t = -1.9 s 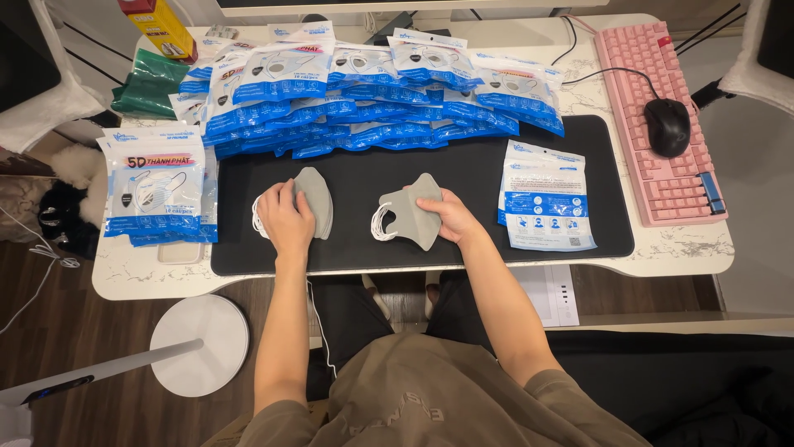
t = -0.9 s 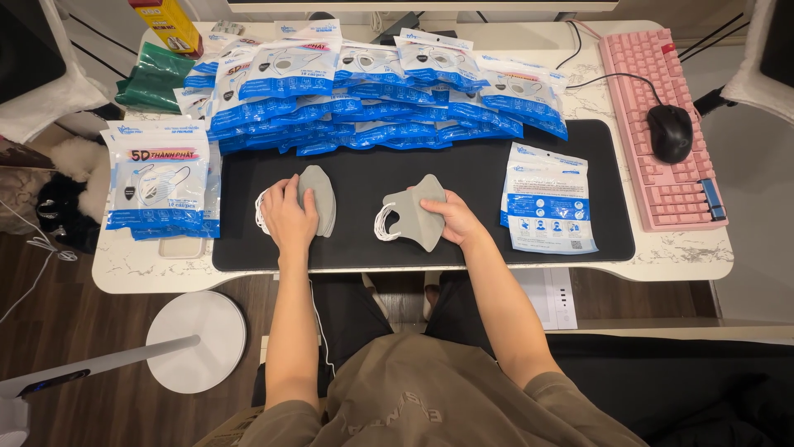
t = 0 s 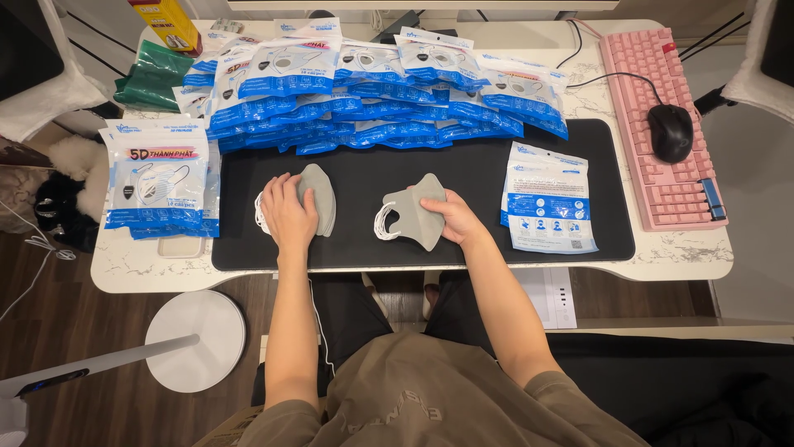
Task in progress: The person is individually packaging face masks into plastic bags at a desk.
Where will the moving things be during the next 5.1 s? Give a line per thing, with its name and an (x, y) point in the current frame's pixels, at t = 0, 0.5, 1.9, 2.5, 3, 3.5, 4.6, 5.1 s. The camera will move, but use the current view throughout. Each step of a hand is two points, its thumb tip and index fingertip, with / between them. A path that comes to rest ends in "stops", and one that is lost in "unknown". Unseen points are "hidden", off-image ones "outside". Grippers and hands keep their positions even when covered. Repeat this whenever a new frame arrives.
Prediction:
grey face mask: (309, 200) (309, 200) (310, 199) (380, 217) (423, 212) (424, 211) hidden hidden
left hand: (309, 189)/(299, 179) (309, 189)/(301, 185) (298, 186)/(299, 188) (378, 189)/(377, 183) (425, 185)/(423, 182) (427, 182)/(420, 181) (305, 183)/(303, 181) (307, 182)/(301, 177)
right hand: (417, 201)/(411, 189) (417, 200)/(411, 190) (417, 200)/(411, 189) (419, 199)/(412, 187) (444, 173)/(420, 180) (420, 202)/(416, 192) stops

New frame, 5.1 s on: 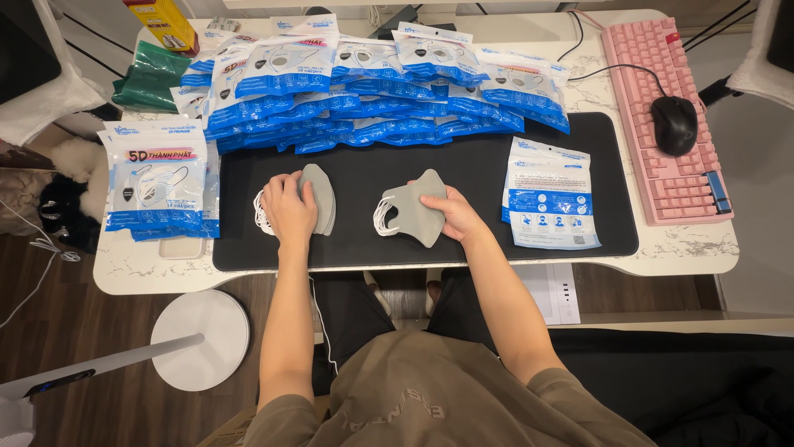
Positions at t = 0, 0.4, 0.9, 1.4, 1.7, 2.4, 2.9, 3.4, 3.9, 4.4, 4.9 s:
grey face mask: (309, 200) (309, 200) (309, 200) (313, 200) (320, 194) (427, 205) (427, 207) (426, 207) hidden hidden hidden
left hand: (305, 182)/(300, 177) (304, 182)/(302, 188) (304, 183)/(300, 183) (301, 180)/(303, 182) (304, 174)/(311, 171) (417, 179)/(417, 176) (419, 182)/(417, 180) (418, 182)/(417, 180) (396, 178)/(394, 176) (305, 181)/(305, 179) (308, 184)/(299, 174)
right hand: (417, 197)/(413, 187) (417, 196)/(413, 186) (417, 197)/(413, 186) (420, 192)/(412, 184) (424, 188)/(414, 183) (441, 171)/(419, 177) (425, 191)/(416, 185) stops

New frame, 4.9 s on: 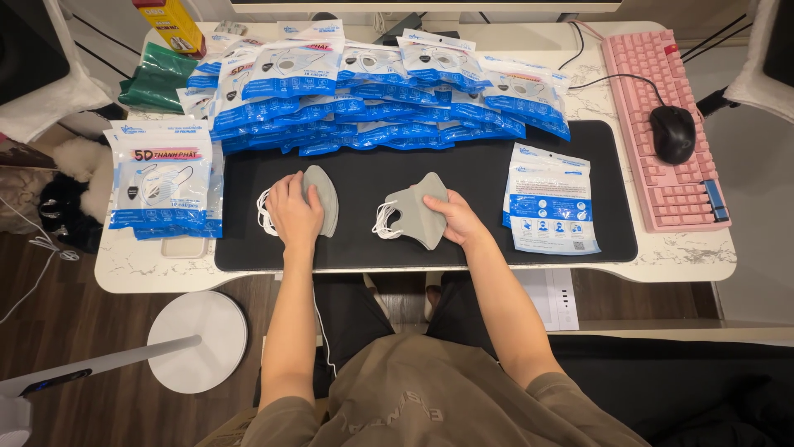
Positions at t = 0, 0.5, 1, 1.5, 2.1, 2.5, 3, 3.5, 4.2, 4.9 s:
grey face mask: (313, 201) (313, 201) (313, 201) (315, 201) (314, 201) (321, 200) (415, 203) (418, 211) (429, 209) (425, 210)
left hand: (311, 186)/(302, 176) (309, 186)/(299, 174) (310, 186)/(302, 181) (301, 183)/(301, 191) (294, 185)/(295, 185) (301, 181)/(303, 180) (410, 187)/(414, 182) (407, 184)/(409, 179) (423, 183)/(422, 182) (408, 189)/(406, 183)

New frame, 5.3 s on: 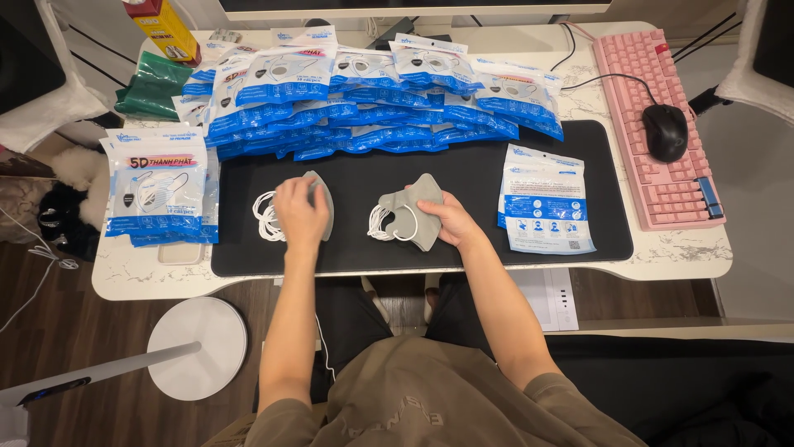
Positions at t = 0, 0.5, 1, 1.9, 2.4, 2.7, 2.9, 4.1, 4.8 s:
grey face mask: (306, 206) (306, 206) (306, 206) (306, 206) (306, 206) (309, 205) (310, 205) (421, 209) (423, 209)
left hand: (316, 186)/(315, 181) (308, 191)/(301, 184) (306, 194)/(299, 178) (302, 191)/(299, 186) (301, 188)/(300, 187) (294, 190)/(294, 190) (293, 190)/(294, 192) (408, 184)/(411, 180) (410, 185)/(412, 185)
right hand: (414, 202)/(409, 189) (415, 203)/(410, 189) (415, 202)/(410, 189) (417, 202)/(411, 188) (416, 202)/(411, 189) (417, 202)/(412, 190) (421, 197)/(413, 189) (430, 193)/(420, 190) (420, 201)/(414, 190)

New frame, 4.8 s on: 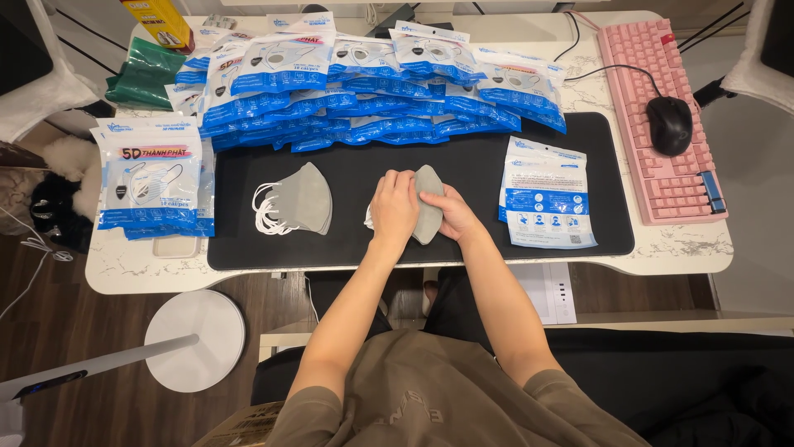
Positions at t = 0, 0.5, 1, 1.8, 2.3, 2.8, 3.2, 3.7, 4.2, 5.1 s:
blue and white plastic mask bag: (550, 195) (550, 195) (550, 195) (550, 195) (550, 195) (553, 197) (553, 205) (558, 172) (335, 130) (344, 198)
left hand: (410, 179)/(412, 179) (411, 180)/(410, 178) (522, 178)/(521, 167) (524, 182)/(526, 163) (529, 179)/(529, 162) (528, 181)/(529, 169) (530, 181)/(528, 177) (509, 169)/(521, 166) (309, 169)/(310, 159) (374, 214)/(383, 192)
right hand: (420, 195)/(414, 184) (415, 197)/(412, 187) (415, 197)/(412, 190) (417, 193)/(414, 189) (487, 223)/(479, 218) (425, 191)/(420, 188) (420, 191)/(416, 187) (417, 192)/(415, 187) (423, 191)/(416, 178) (417, 198)/(412, 181)

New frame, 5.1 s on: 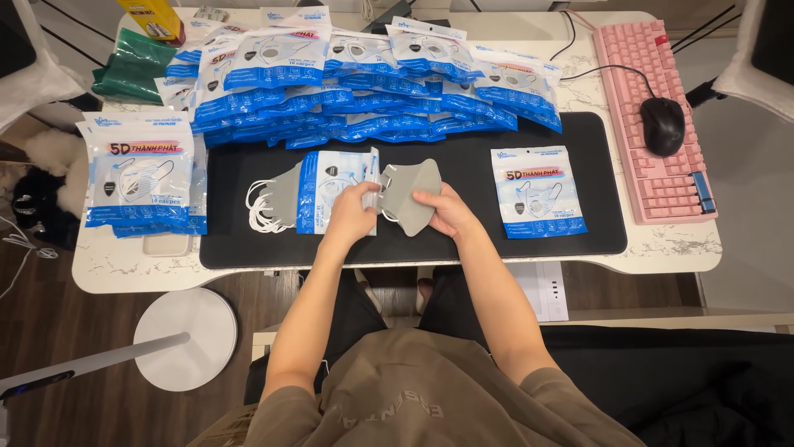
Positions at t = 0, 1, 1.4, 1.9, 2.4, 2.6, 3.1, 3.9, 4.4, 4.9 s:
stack of grey face masks: (409, 196) (412, 197) (418, 196) (428, 184) (429, 177) (425, 175) (416, 187) hidden hidden hidden
blue and white plastic mask bag: (337, 192) (358, 185) (368, 171) (391, 157) (400, 160) (396, 163) (391, 163) (406, 169) (402, 177) (412, 185)
left hand: (368, 209)/(377, 187) (393, 205)/(391, 193) (394, 203)/(401, 184) (411, 202)/(417, 185) (418, 203)/(421, 188) (417, 202)/(421, 183) (408, 199)/(419, 177) (427, 209)/(439, 187) (431, 213)/(445, 191) (444, 240)/(455, 198)
right hand: (411, 193)/(406, 176) (409, 201)/(408, 176) (405, 196)/(410, 189) (419, 181)/(424, 190) (426, 180)/(433, 189) (416, 177)/(428, 187) (421, 191)/(416, 204) (423, 192)/(418, 200) (419, 189)/(417, 193) (411, 188)/(414, 186)

